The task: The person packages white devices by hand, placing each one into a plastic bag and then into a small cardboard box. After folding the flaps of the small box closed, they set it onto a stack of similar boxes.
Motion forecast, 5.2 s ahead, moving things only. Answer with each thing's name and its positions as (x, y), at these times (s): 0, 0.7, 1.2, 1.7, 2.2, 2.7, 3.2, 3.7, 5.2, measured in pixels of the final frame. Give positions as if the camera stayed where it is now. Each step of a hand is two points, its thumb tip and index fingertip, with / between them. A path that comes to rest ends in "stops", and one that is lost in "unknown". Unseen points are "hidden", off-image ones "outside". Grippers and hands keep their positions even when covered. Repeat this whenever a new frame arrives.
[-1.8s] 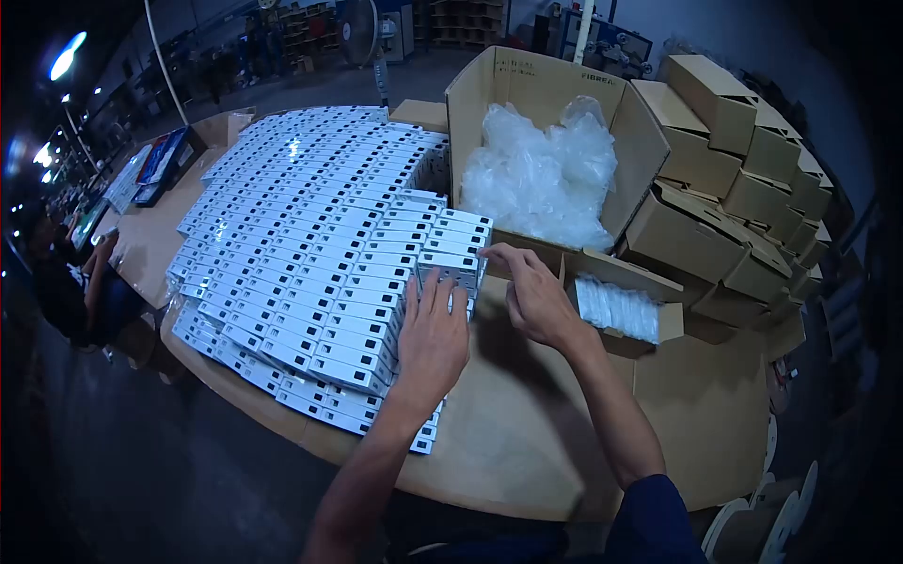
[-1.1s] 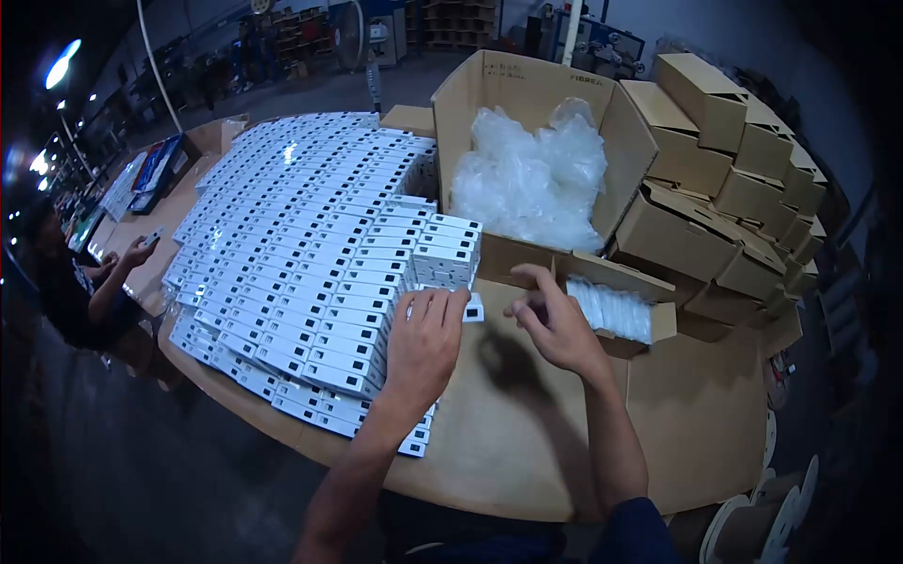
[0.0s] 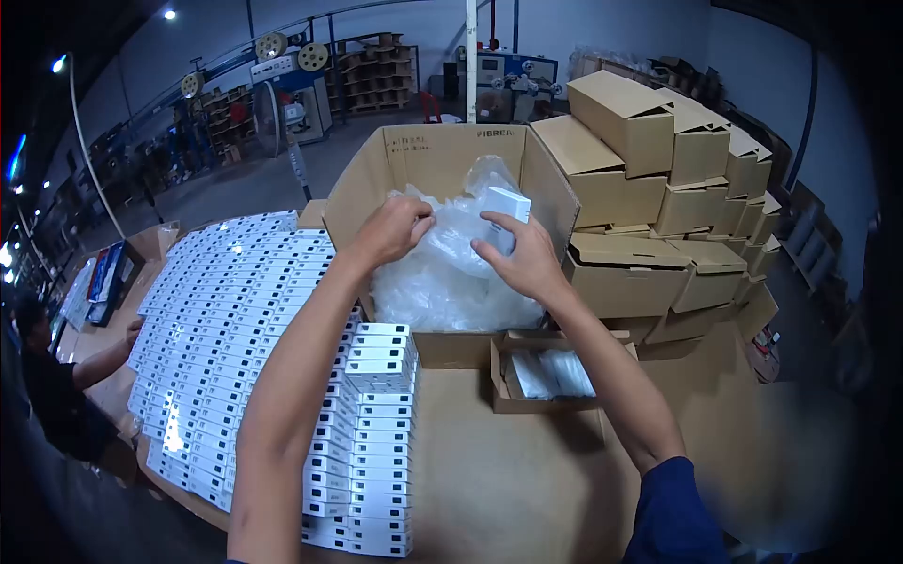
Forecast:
white square device: (505, 210) (489, 180) (592, 407) (570, 509) (568, 508) (553, 517) (575, 502) (593, 495) (494, 511)
clear plastic bag: (437, 219) (410, 146) (512, 411) (509, 518) (516, 538) (494, 531) (512, 496) (505, 528) (491, 525)
left hand: (431, 223)/(427, 222) (378, 153)/(382, 157) (484, 422)/(490, 427) (486, 530)/(472, 503) (512, 534)/(499, 528) (466, 502)/(436, 479) (471, 524)/(456, 494) (496, 540)/(488, 524) (460, 523)/(474, 509)
right hand: (476, 246)/(487, 218) (451, 199)/(470, 177) (543, 455)/(552, 443) (542, 543)/(552, 537) (542, 542)/(549, 534) (532, 545)/(538, 538) (546, 523)/(548, 521) (597, 507)/(620, 472) (535, 511)/(530, 502)

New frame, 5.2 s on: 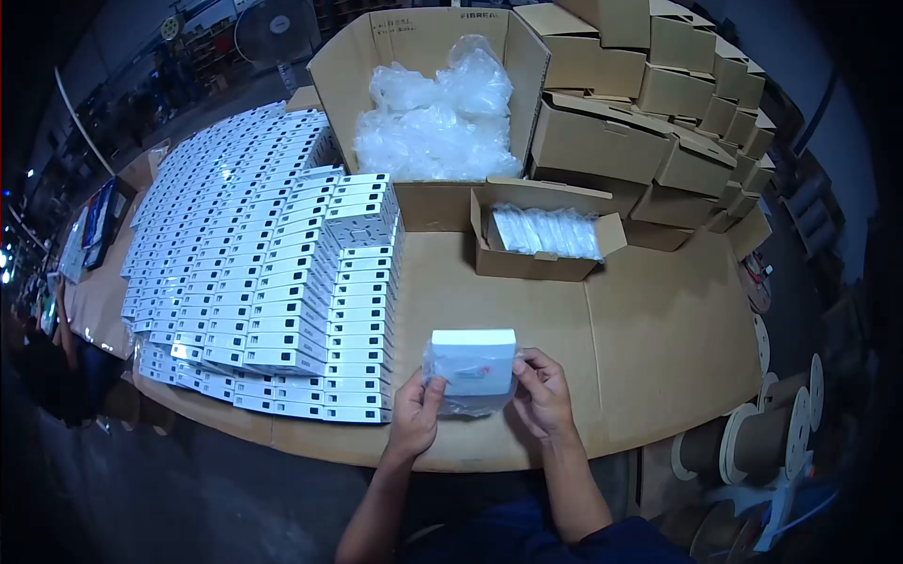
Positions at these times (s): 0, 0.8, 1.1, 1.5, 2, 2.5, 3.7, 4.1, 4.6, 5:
white square device: (473, 362) (479, 374) (475, 384) (475, 373) (476, 373) (480, 376) (498, 215) (489, 230) stops
clear plastic bag: (470, 381) (472, 373) (471, 384) (468, 371) (461, 372) (474, 378) (494, 208) (492, 222) stops
left hand: (437, 376)/(452, 364) (455, 383)/(457, 353) (449, 381)/(459, 376) (434, 365)/(450, 365) (451, 379)/(440, 345) (465, 390)/(465, 371) (468, 259)/(455, 218) (467, 264)/(465, 213) (460, 270)/(453, 227) (424, 265)/(421, 239)
right hand: (516, 366)/(510, 355) (485, 393)/(491, 360) (497, 387)/(494, 378) (498, 404)/(489, 382) (492, 383)/(493, 362) (496, 387)/(496, 360) (500, 231)/(509, 216) (482, 234)/(487, 221) (480, 281)/(486, 229) (471, 251)/(481, 252)

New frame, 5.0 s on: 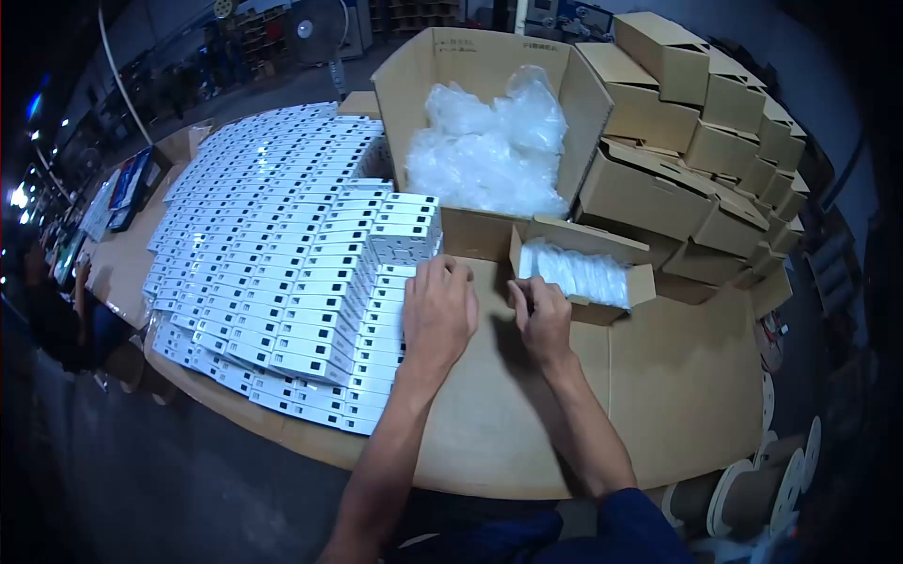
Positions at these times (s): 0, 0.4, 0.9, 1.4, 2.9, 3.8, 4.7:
white square device: (399, 233) (399, 233) (413, 263) (523, 191) (564, 154) (550, 381) (521, 410)
clear plastic bag: hidden hidden hidden hidden (518, 188) (511, 412) (480, 448)
left hand: (465, 296)/(465, 270) (411, 279)/(395, 231) (407, 275)/(407, 249) (480, 184)/(476, 176) (503, 162)/(509, 154) (493, 428)/(489, 413) (495, 399)/(485, 368)
right hand: (511, 288)/(520, 290) (455, 262)/(441, 206) (460, 278)/(458, 214) (527, 209)/(507, 207) (545, 196)/(539, 187) (530, 418)/(532, 405) (511, 439)/(515, 431)

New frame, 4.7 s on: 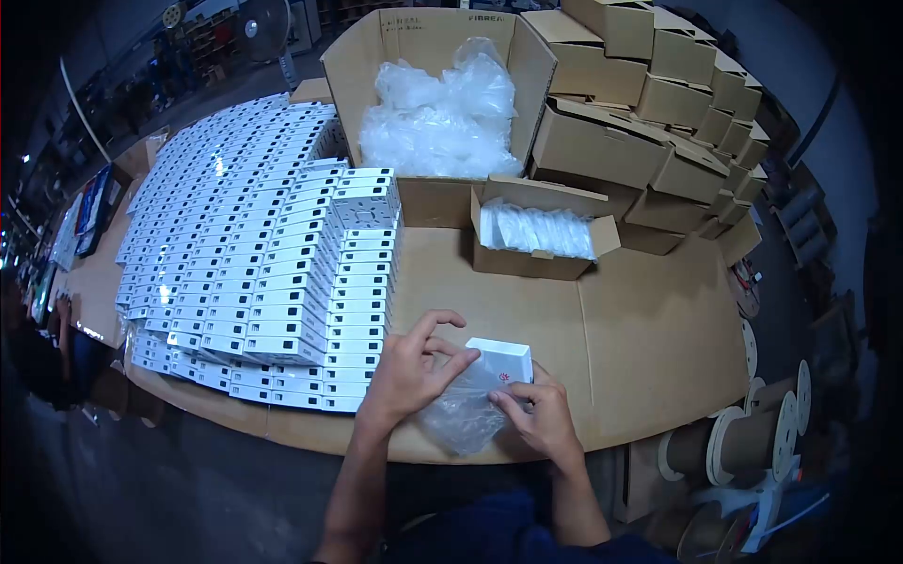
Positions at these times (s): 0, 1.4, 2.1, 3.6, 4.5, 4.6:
white square device: (498, 367) (542, 326) (481, 333) (474, 328) (470, 361) (468, 361)
clear plastic bag: (463, 409) (478, 367) (474, 375) (469, 371) (471, 358) (468, 356)
left hand: (470, 355)/(456, 326) (484, 383)/(474, 358) (481, 393)/(469, 369) (459, 375)/(459, 348) (425, 354)/(434, 314) (419, 351)/(428, 313)
right hand: (493, 397)/(496, 388) (536, 361)/(532, 346) (520, 351)/(493, 344) (499, 305)/(506, 295) (511, 346)/(501, 335) (514, 347)/(504, 325)

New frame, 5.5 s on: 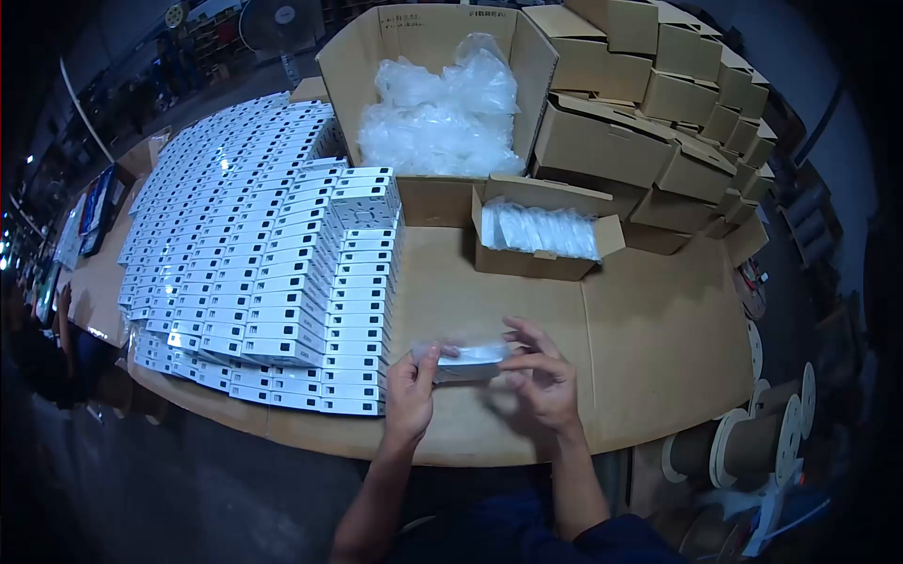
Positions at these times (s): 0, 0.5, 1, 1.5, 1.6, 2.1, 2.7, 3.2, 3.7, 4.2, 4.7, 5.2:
white square device: (488, 224) (488, 224) (488, 224) (488, 224) (488, 224) (488, 224) (488, 224) (488, 224) (488, 224) (490, 226) (483, 240) (500, 336)
white square device: (468, 362) (477, 369) (491, 364) (503, 354) (508, 338) (508, 210) (511, 206) (508, 210) (501, 220) (501, 227) (495, 241) (513, 335)
clear plastic bag: (492, 221) (492, 221) (492, 221) (492, 221) (492, 221) (492, 221) (492, 221) (492, 221) (492, 221) (492, 225) (484, 238) (502, 334)
clear plastic bag: (463, 361) (464, 367) (482, 364) (494, 354) (499, 339) (505, 204) (509, 198) (509, 203) (505, 216) (506, 225) (500, 239) (517, 333)
small cardboard box: (540, 234) (540, 234) (540, 234) (540, 234) (540, 234) (540, 234) (540, 234) (540, 234) (540, 234) (541, 236) (533, 248) (554, 332)
left hand: (431, 347)/(453, 353) (416, 346)/(441, 332) (474, 373)/(480, 352) (487, 363)/(492, 339) (492, 347)/(490, 310) (483, 259)/(475, 208) (484, 267)/(477, 215) (476, 265)/(469, 214) (463, 264)/(479, 216) (485, 240)/(479, 233) (469, 251)/(461, 260) (495, 276)/(500, 267)
right hand: (507, 373)/(505, 359) (490, 378)/(493, 356) (502, 380)/(509, 354) (527, 374)/(531, 356) (533, 354)/(539, 339) (520, 228)/(529, 221) (505, 225)/(512, 196) (501, 221)/(511, 200) (475, 260)/(502, 221) (598, 265)/(600, 272) (605, 248)/(593, 275) (631, 324)/(613, 338)

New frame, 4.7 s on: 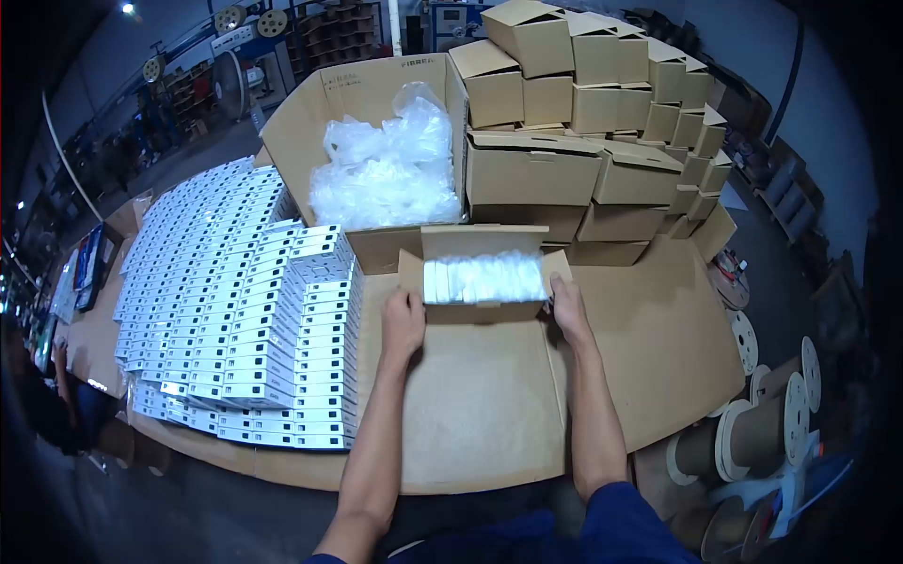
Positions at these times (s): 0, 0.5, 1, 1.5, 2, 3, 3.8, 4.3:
white square device: (430, 281) (448, 368) (437, 364) hidden hidden hidden hidden hidden
white square device: (443, 281) (462, 366) (450, 366) (455, 365) hidden hidden hidden hidden
clear plastic bag: (432, 279) (449, 367) (439, 363) hidden hidden hidden hidden hidden
clear plastic bag: (447, 278) (466, 364) (455, 364) (459, 362) hidden hidden hidden hidden
small cardboard box: (483, 282) (506, 359) (498, 365) (492, 365) (488, 366) (489, 370) stops
left hand: (417, 293)/(413, 302) (434, 314)/(440, 305) (420, 329)/(424, 305) (473, 399)/(439, 323) (478, 391)/(449, 315) (455, 391)/(433, 366) (464, 407)/(466, 380) (465, 408)/(470, 384)
right hand: (553, 271)/(546, 299) (585, 341)/(569, 357) (549, 399)/(565, 359) (517, 409)/(543, 329) (503, 398)/(540, 312) (518, 391)/(572, 359) (500, 416)/(502, 408) (547, 399)/(550, 393)

